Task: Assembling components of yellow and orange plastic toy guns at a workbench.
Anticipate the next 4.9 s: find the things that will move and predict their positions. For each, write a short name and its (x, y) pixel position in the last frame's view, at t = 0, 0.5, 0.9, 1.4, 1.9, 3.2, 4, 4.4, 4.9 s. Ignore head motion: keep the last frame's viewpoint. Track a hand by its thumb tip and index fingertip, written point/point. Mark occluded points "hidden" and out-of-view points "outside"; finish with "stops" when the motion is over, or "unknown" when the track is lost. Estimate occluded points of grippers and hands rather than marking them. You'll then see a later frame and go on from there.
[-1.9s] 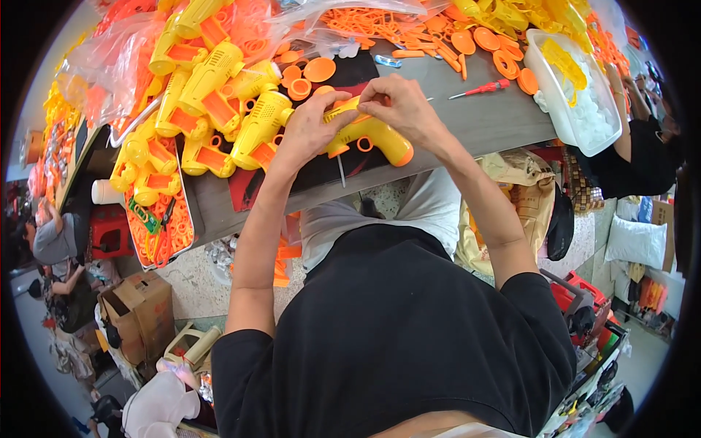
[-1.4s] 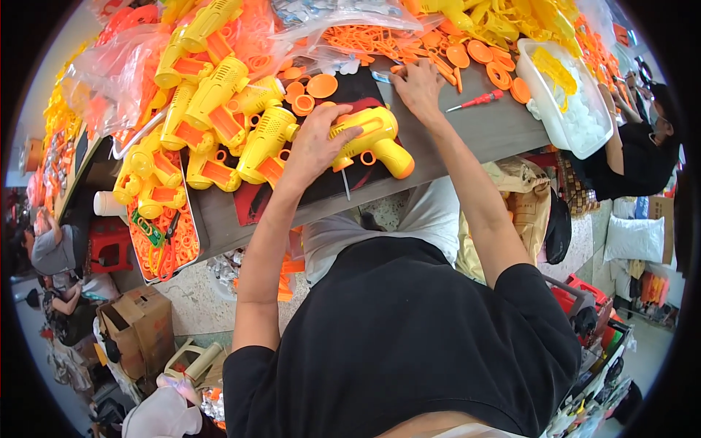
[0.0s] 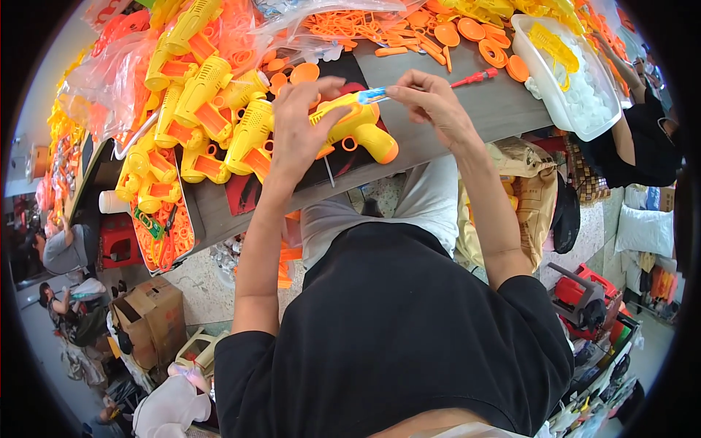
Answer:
yellow toy gun: (251, 137) (251, 137) (251, 137) (251, 137) (251, 137) (256, 147) (255, 142) (257, 138) (323, 106)
blue sticker: (371, 96) (372, 104) (350, 110) (350, 112) (349, 113) hidden hidden hidden hidden
large orange ring: (493, 53) (493, 53) (493, 53) (493, 53) (493, 53) hidden (331, 98) (324, 109) (335, 85)
left hand: (348, 108)/(342, 86) (339, 126)/(333, 111) (341, 126)/(334, 113) (343, 126)/(336, 113) (340, 127)/(338, 113) (259, 159)/(247, 134) (280, 155)/(242, 127) (284, 150)/(246, 121) (342, 128)/(316, 83)
right hand: (391, 90)/(400, 96) (384, 99)/(397, 101) (365, 105)/(373, 96) (371, 92)/(357, 83) (351, 114)/(348, 95) (485, 48)/(490, 43) (356, 103)/(345, 83) (329, 124)/(338, 95) (361, 110)/(328, 66)

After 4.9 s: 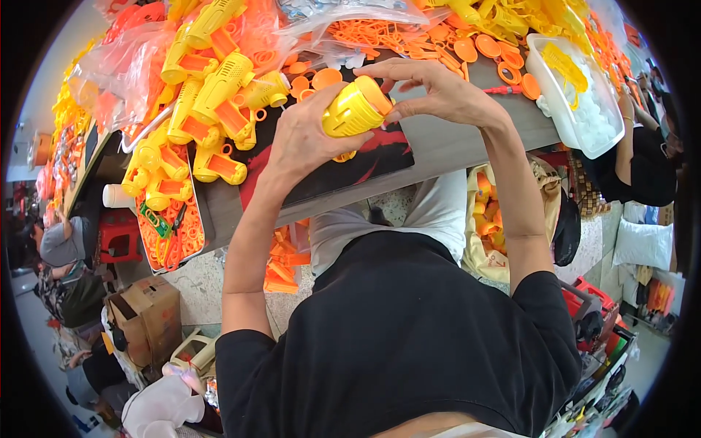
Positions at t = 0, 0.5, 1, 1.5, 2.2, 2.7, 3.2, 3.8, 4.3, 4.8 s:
yellow toy gun: (350, 113) (353, 109) (354, 108) (379, 160) (294, 163) (328, 93) (323, 96) (355, 117) (333, 130) (347, 139)
large orange ring: (373, 94) (377, 89) (384, 95) (408, 154) (259, 124) (298, 71) (282, 73) (338, 105) hidden hidden
orange plastic strip: (413, 63) (413, 63) (413, 63) (413, 63) (404, 60) (361, 109) hidden hidden hidden hidden
round orange cap: (466, 49) (466, 49) (466, 49) (466, 49) (466, 49) (466, 49) (466, 49) (466, 49) (465, 46) (370, 106)
left hand: (366, 136)/(343, 90) (369, 130)/(349, 87) (367, 133)/(357, 71) (382, 181)/(394, 133) (256, 150)/(300, 122) (334, 98)/(301, 75) (327, 97)/(294, 73) (354, 143)/(308, 94) (354, 156)/(320, 109) (368, 156)/(340, 116)
right hand: (388, 120)/(358, 75) (391, 108)/(358, 73) (391, 116)/(367, 78) (377, 117)/(361, 123) (404, 65)/(409, 58) (355, 120)/(363, 111) (342, 135)/(353, 77) (364, 137)/(359, 87) (462, 58)/(466, 55) (391, 73)/(377, 74)

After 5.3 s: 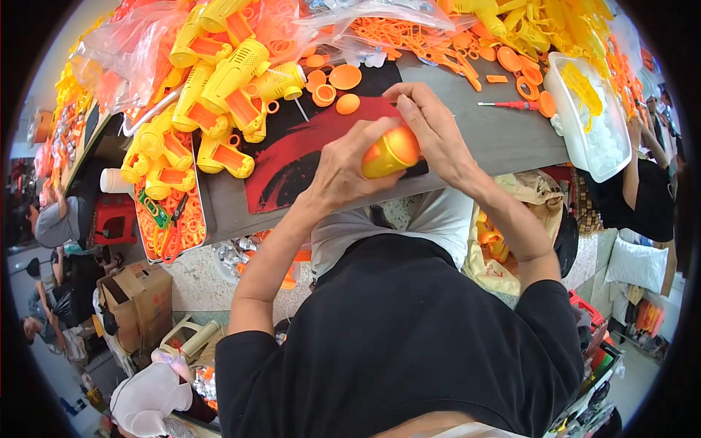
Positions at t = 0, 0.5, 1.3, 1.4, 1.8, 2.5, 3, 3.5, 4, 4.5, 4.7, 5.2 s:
yellow toy gun: (386, 155) (381, 153) (323, 166) (328, 167) (355, 167) (350, 175) (277, 188) (310, 142) (346, 124) (335, 121) (334, 119) (352, 134)
large orange ring: hidden hidden (324, 224) (328, 229) hidden hidden (246, 164) (290, 114) (329, 101) (320, 100) (313, 94) (362, 106)
round orange cap: (402, 146) (392, 142) hidden hidden hidden (363, 216) (307, 225) hidden hidden hidden hidden hidden
oval orange cap: (347, 104) (342, 104) (391, 138) (399, 145) (424, 147) (382, 167) (355, 181) (363, 184) (371, 188) (379, 192) (382, 180) (343, 198)
small orange ring: (323, 95) (323, 95) (323, 95) (323, 95) (323, 95) (323, 95) (318, 91) (367, 100) (364, 118) hidden hidden hidden
left hand: (397, 170)/(391, 118) (394, 175)/(380, 128) (341, 174)/(301, 122) (346, 176)/(309, 122) (377, 182)/(345, 126) (331, 155)/(328, 135) (283, 183)/(252, 164) (330, 139)/(277, 111) (359, 126)/(318, 86) (353, 113)/(314, 90) (352, 108)/(306, 80) (384, 141)/(364, 84)
right hand: (400, 100)/(386, 100) (351, 108)/(352, 118) (379, 123)/(365, 119) (377, 124)/(361, 118) (378, 99)/(361, 127) (390, 171)/(396, 170) (317, 99)/(323, 92) (375, 104)/(365, 82) (368, 130)/(361, 104) (358, 123)/(343, 103) (382, 123)/(366, 107) (382, 155)/(372, 154)

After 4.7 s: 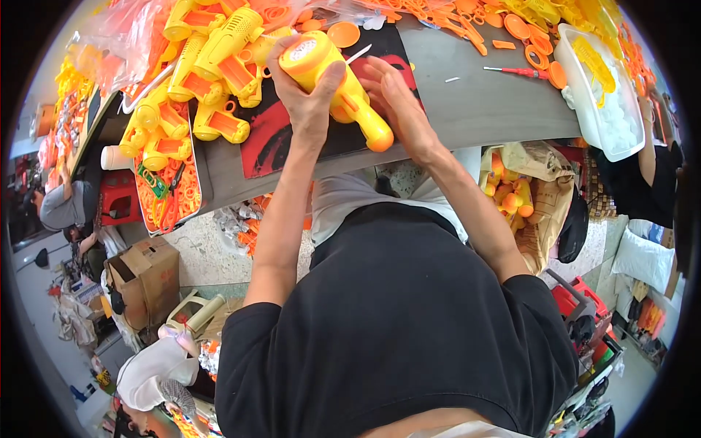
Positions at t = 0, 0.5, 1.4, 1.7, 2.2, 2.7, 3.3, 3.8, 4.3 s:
yellow toy gun: (326, 79) (348, 95) (364, 92) (362, 97) (360, 105) (350, 98) (346, 96) (353, 95) (353, 95)
large orange ring: (303, 54) (357, 66) hidden hidden hidden hidden hidden hidden hidden
oval orange cap: (380, 141) (341, 160) hidden hidden hidden hidden hidden hidden hidden
small orange ring: hidden hidden (394, 104) (391, 105) (386, 106) (381, 108) stops
orange oval loop: hidden hidden (423, 28) (382, 79) (359, 93) (338, 99) (335, 97) hidden hidden
blue sticker: hidden hidden hidden hidden hidden hidden (399, 38) (394, 39) (383, 31)
left hand: (344, 65)/(297, 41) (381, 101)/(359, 44) (344, 113)/(333, 77) (358, 113)/(340, 79) (337, 98)/(340, 85) (322, 108)/(317, 92) (321, 103)/(314, 86) (383, 49)/(379, 29) (388, 27)/(382, 16)
right hand: (378, 82)/(363, 68) (380, 117)/(370, 117) (422, 35)/(431, 29) (368, 77)/(371, 72) (350, 87)/(355, 82) (388, 33)/(379, 25) (391, 31)/(391, 29) (405, 25)/(402, 30) (383, 40)/(377, 44)

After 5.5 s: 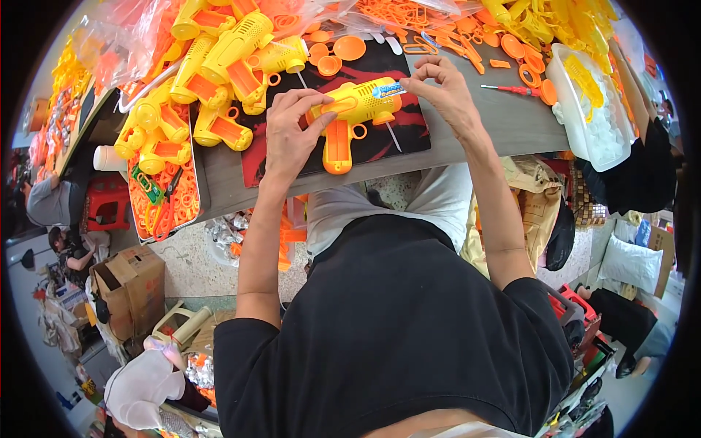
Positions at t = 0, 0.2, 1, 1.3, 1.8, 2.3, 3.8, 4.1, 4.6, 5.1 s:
small orange ring: (383, 119) (385, 119) hidden hidden hidden hidden (333, 138) (336, 138) (331, 140) (320, 142)
blue sticker: (388, 90) (365, 98) (331, 110) (341, 110) (341, 103) (337, 105) hidden hidden hidden hidden
left hand: (333, 118)/(328, 100) (335, 117)/(330, 102) (337, 118)/(330, 104) (339, 119)/(331, 105) (336, 118)/(328, 104) (330, 113)/(325, 100) (329, 99)/(336, 86) (348, 96)/(345, 83) (347, 104)/(340, 87) (367, 63)/(356, 49)
right hand: (403, 84)/(412, 87) (377, 92)/(390, 91) (365, 111)/(341, 96) (351, 96)/(351, 82) (346, 101)/(345, 87) (348, 115)/(338, 85) (358, 86)/(356, 82) (356, 90)/(359, 87) (390, 42)/(404, 39) (387, 59)/(383, 62)

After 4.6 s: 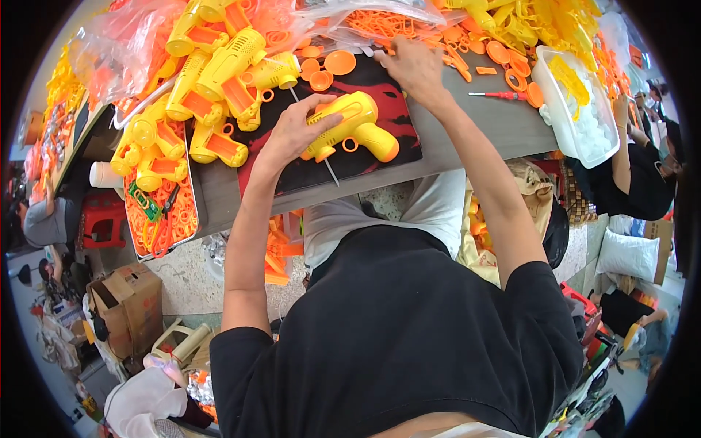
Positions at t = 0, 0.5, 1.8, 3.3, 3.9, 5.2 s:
yellow toy gun: (348, 123) (344, 124) (344, 124) (368, 113) (370, 111) hidden
oval orange cap: (391, 152) (382, 150) (382, 150) (406, 145) (406, 144) hidden
blue sticker: hidden (373, 68) (379, 82) (367, 100) (368, 100) hidden
left hand: (340, 119)/(333, 102) (359, 78)/(348, 64) (378, 75)/(371, 51) (358, 112)/(352, 97) (360, 112)/(352, 99) (227, 72)/(191, 48)
right hand: (380, 56)/(393, 53) (378, 73)/(374, 76) (387, 74)/(378, 82) (383, 95)/(389, 92) (386, 84)/(377, 73) (528, 196)/(542, 192)

